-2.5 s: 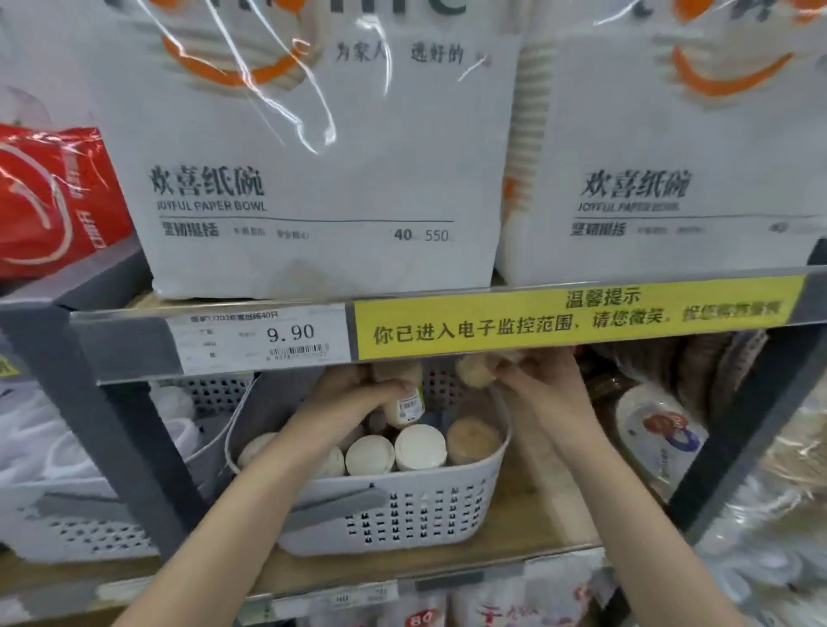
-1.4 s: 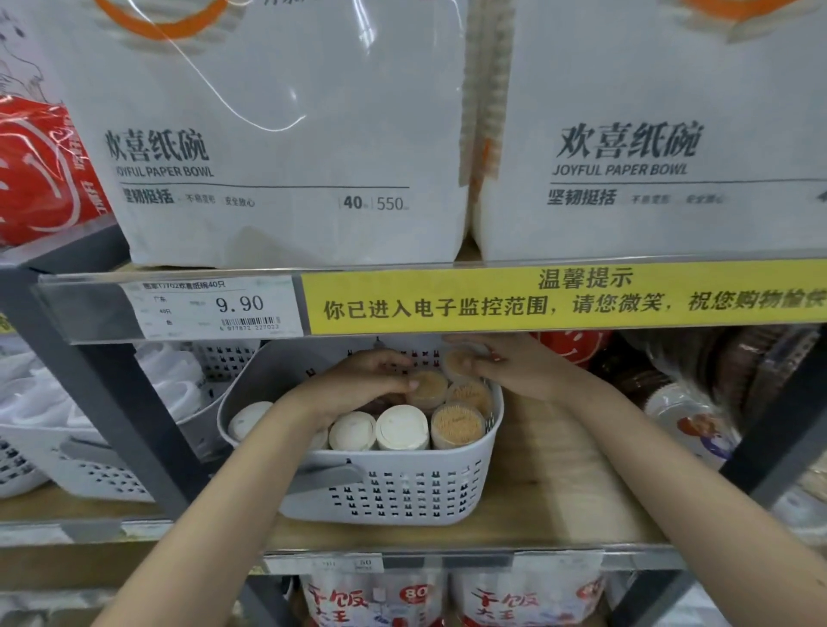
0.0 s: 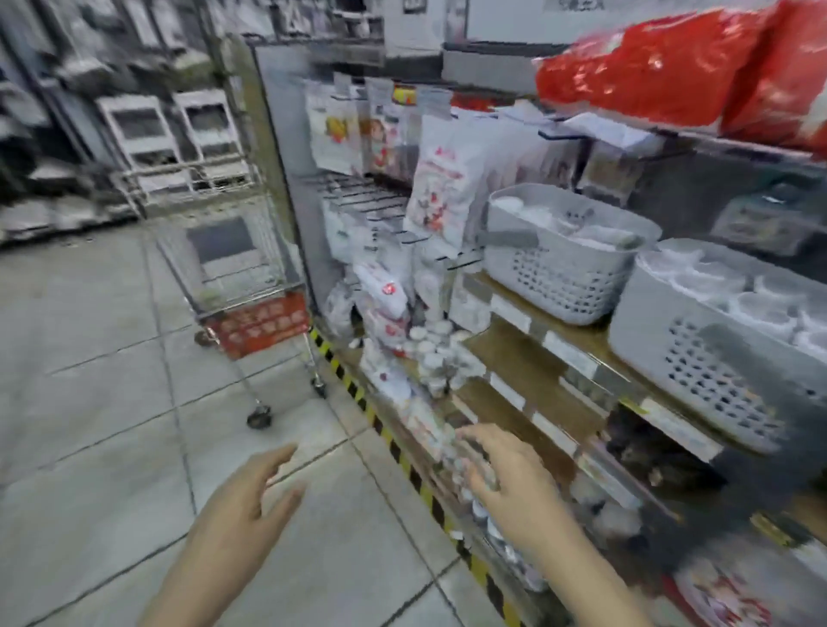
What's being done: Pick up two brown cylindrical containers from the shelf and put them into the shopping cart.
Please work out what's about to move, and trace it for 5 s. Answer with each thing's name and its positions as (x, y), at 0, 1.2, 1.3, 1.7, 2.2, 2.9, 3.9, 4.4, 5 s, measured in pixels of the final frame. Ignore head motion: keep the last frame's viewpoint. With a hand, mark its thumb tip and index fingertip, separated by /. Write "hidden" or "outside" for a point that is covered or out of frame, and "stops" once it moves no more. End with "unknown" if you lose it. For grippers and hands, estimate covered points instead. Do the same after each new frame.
brown cylindrical toothpick container: hidden hidden hidden hidden (187, 292) (187, 292) (191, 293) (193, 293) (167, 192)
brown cylindrical toothpick container: hidden hidden hidden hidden (190, 294) (190, 294) (193, 298) (213, 289) (174, 205)
left hand: (303, 479)/(301, 441) outside outside outside (57, 212)/(64, 211) (148, 219)/(157, 223) (188, 291)/(198, 291) (190, 291)/(202, 290) (158, 190)/(182, 194)
right hand: (455, 449)/(444, 424) (83, 283)/(76, 279) (70, 275)/(65, 271) (94, 253)/(93, 247) (113, 222)/(107, 213) (161, 250)/(165, 251) (190, 303)/(202, 298) (206, 292)/(217, 291) (169, 211)/(183, 209)

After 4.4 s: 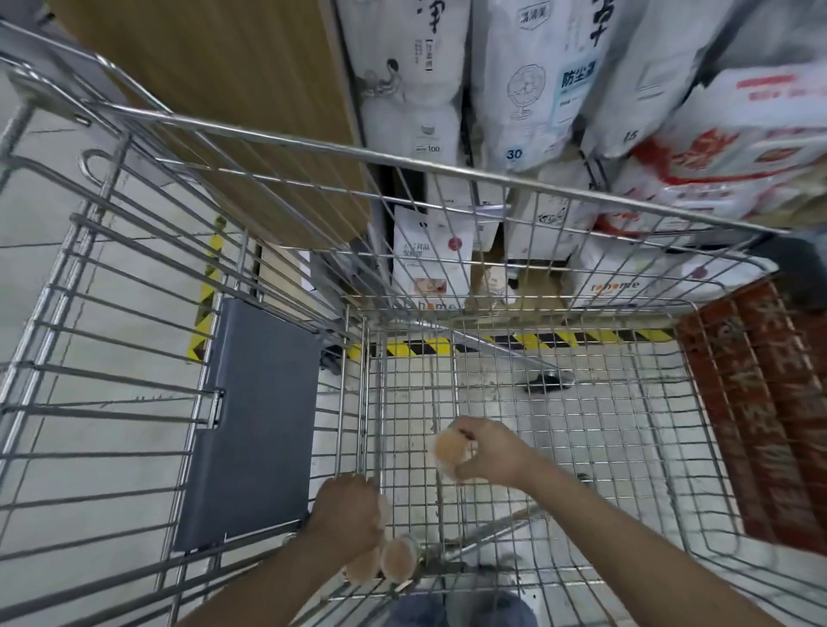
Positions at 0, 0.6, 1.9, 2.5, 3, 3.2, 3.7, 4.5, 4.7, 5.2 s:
brown cylindrical toothpick container: (381, 511) (419, 475) hidden hidden hidden hidden hidden hidden hidden hidden
brown cylindrical toothpick container: (452, 451) (742, 469) hidden hidden hidden hidden hidden hidden hidden hidden
left hand: (377, 520)/(370, 483) (413, 609)/(386, 344) unknown
right hand: (451, 475)/(447, 444) (657, 530)/(681, 402) unknown

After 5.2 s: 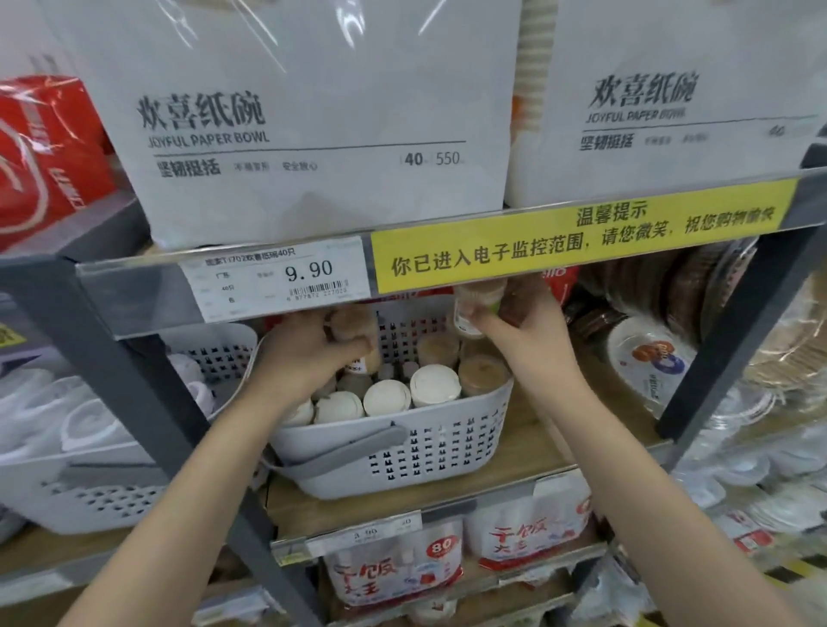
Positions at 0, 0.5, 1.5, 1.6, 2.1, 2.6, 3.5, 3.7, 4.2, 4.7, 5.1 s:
brown cylindrical toothpick container: (354, 336) (391, 355) (404, 366) (404, 364) (404, 366) (405, 367) hidden hidden hidden hidden hidden
brown cylindrical toothpick container: (478, 305) (444, 302) (427, 325) (428, 323) (427, 317) (428, 326) hidden hidden hidden hidden hidden
left hand: (382, 342)/(369, 318) (393, 375)/(402, 337) (397, 364)/(405, 353) (397, 366)/(403, 354) (404, 366)/(408, 358) (403, 351)/(408, 361) (238, 503)/(258, 447) outside unknown
right hand: (462, 305)/(483, 267) (448, 293)/(452, 270) (421, 324)/(412, 317) (420, 321)/(415, 313) (419, 327)/(421, 311) (426, 323)/(418, 318) (392, 361)/(379, 346) (179, 564)/(170, 543) unknown

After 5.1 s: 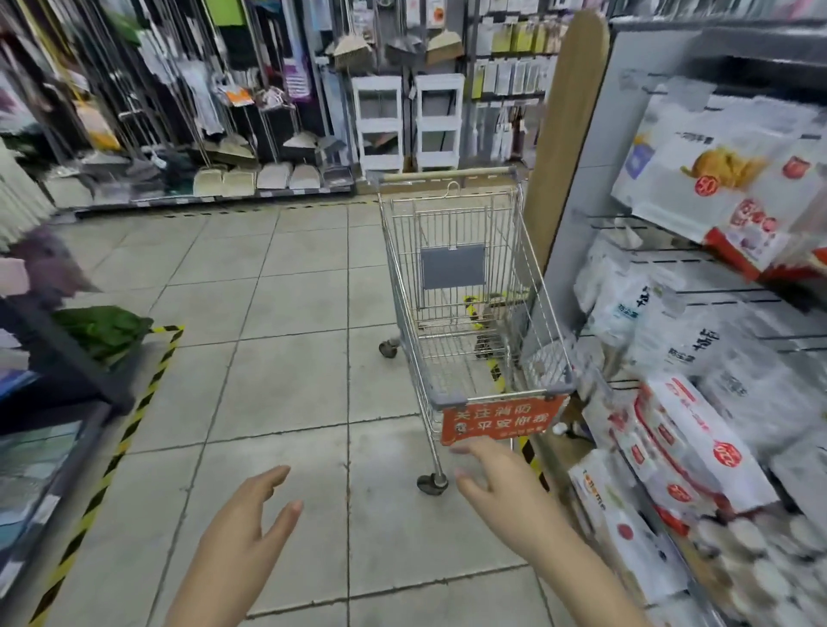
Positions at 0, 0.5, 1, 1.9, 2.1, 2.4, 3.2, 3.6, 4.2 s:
brown cylindrical toothpick container: hidden hidden hidden (409, 297) (409, 297) (411, 306) (425, 307) (433, 308) (448, 205)
brown cylindrical toothpick container: hidden hidden hidden (410, 328) (410, 328) (410, 328) (435, 325) (455, 311) (448, 234)
left hand: (298, 503)/(290, 468) (274, 303)/(276, 293) (350, 235)/(357, 229) (419, 266)/(417, 269) (415, 286)/(413, 291) (412, 299)/(411, 304) (410, 318)/(413, 323) (428, 305)/(441, 308) (443, 196)/(465, 217)
right hand: (454, 466)/(446, 443) (378, 334)/(380, 324) (401, 267)/(406, 266) (417, 293)/(419, 294) (413, 309)/(420, 312) (414, 321)/(424, 321) (428, 323)/(435, 322) (446, 305)/(462, 309) (439, 226)/(454, 239)

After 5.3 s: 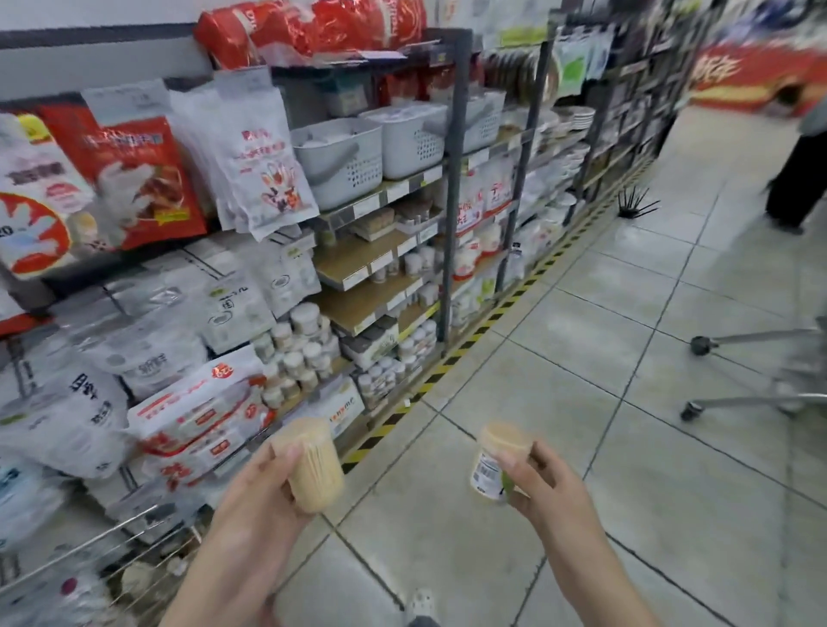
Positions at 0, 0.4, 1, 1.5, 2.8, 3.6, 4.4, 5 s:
brown cylindrical toothpick container: (311, 464) (407, 256) (512, 165) (500, 136) (477, 74) (463, 103) stops
brown cylindrical toothpick container: (499, 462) (521, 279) (586, 181) (554, 137) (493, 67) (467, 91) stops
left hand: (296, 482)/(322, 421) (416, 241)/(401, 254) (527, 151)/(506, 165) (499, 132)/(493, 131) (476, 76)/(474, 66) (469, 107)/(457, 101) stops
right hand: (495, 460)/(486, 445) (523, 270)/(515, 272) (579, 174)/(580, 178) (554, 132)/(547, 133) (490, 74)/(487, 62) (468, 95)/(455, 85) (463, 96)/(451, 91) (464, 95)/(454, 93)

